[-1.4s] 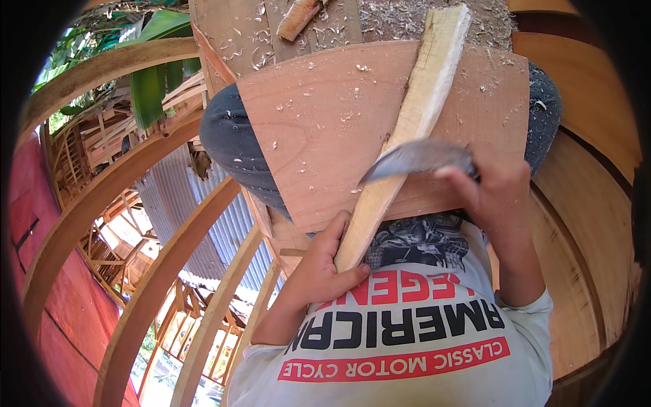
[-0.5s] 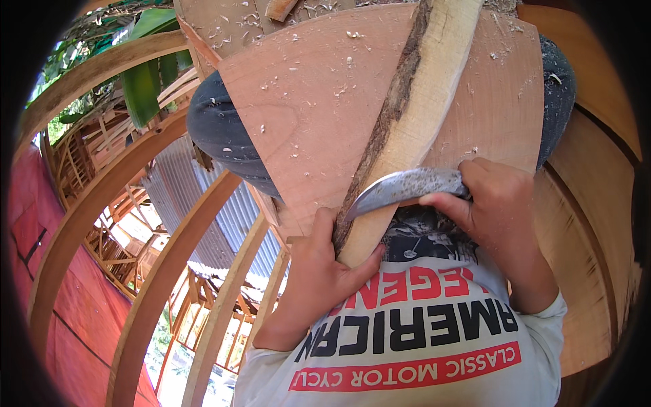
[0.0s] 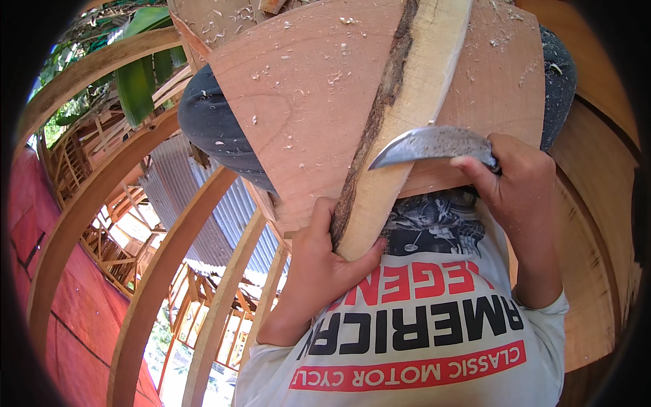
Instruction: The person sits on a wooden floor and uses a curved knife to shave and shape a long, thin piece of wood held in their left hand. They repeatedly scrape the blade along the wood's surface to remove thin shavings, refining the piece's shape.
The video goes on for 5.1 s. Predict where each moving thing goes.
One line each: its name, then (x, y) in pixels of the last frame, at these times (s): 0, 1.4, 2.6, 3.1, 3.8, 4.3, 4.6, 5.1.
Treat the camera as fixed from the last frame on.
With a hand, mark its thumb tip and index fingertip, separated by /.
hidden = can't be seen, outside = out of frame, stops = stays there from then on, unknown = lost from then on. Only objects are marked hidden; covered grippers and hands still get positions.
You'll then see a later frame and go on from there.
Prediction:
curved steel knife: (442, 143) (463, 97) (445, 110) (414, 155) (553, 59) (458, 122) (462, 110) (431, 150)
right hand: (446, 165)/(495, 167) (462, 137)/(506, 146) (453, 136)/(496, 146) (430, 163)/(482, 159) (543, 82)/(558, 111) (462, 140)/(510, 143) (479, 113)/(520, 128) (446, 159)/(490, 157)

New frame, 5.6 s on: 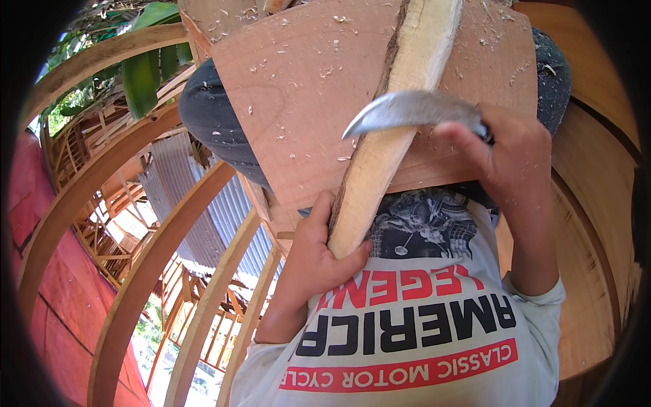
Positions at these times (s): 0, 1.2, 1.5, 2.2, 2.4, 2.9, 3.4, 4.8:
curved steel knife: (422, 109) (398, 105) (390, 130) (457, 44) (410, 119) (476, 50) (486, 48) (493, 16)
long wood piece with bark edge: (395, 127) (393, 98) (398, 105) (404, 103) (413, 104) (423, 109) (426, 111) (424, 104)
left hand: (369, 243)/(351, 209) (363, 234)/(341, 204) (365, 233)/(341, 201) (367, 228)/(344, 199) (369, 226)/(343, 199) (374, 228)/(347, 202) (374, 229)/(346, 203) (375, 221)/(348, 195)
right hand: (449, 114)/(489, 118) (437, 96)/(469, 96) (430, 111)/(476, 116) (449, 92)/(492, 110) (438, 109)/(487, 121) (472, 80)/(510, 108) (473, 78)/(514, 105) (491, 39)/(520, 74)

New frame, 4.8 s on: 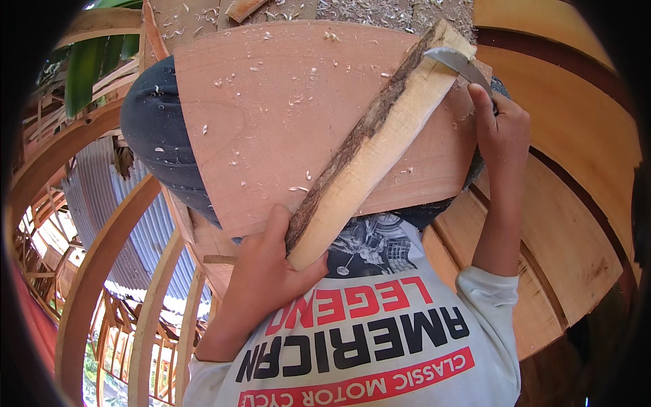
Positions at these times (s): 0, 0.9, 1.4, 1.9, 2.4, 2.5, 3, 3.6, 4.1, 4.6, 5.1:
curved steel knife: (468, 69) (474, 88) (485, 91) (456, 120) (455, 64) (456, 61) (449, 83) (476, 30) (450, 76) (451, 43) (542, 43)
long wood piece with bark edge: (378, 144) (349, 115) (395, 63) (446, 25) (463, 39) (464, 37) (432, 64) (423, 76) (406, 94) (391, 90) (364, 93)
left hand: (320, 259)/(291, 233) (309, 255)/(301, 221) (340, 283)/(370, 185) (395, 253)/(411, 177) (411, 238)/(409, 189) (412, 242)/(413, 194) (388, 244)/(385, 198) (373, 246)/(384, 201) (355, 254)/(360, 205) (353, 251)/(364, 210) (337, 255)/(340, 214)
right hand: (462, 92)/(475, 123) (475, 102)/(468, 132) (474, 105)/(464, 130) (440, 126)/(451, 152) (488, 62)/(497, 61) (490, 56)/(498, 58) (495, 83)/(495, 94) (511, 51)/(512, 52) (486, 93)/(487, 96) (486, 64)/(490, 62) (536, 62)/(528, 75)

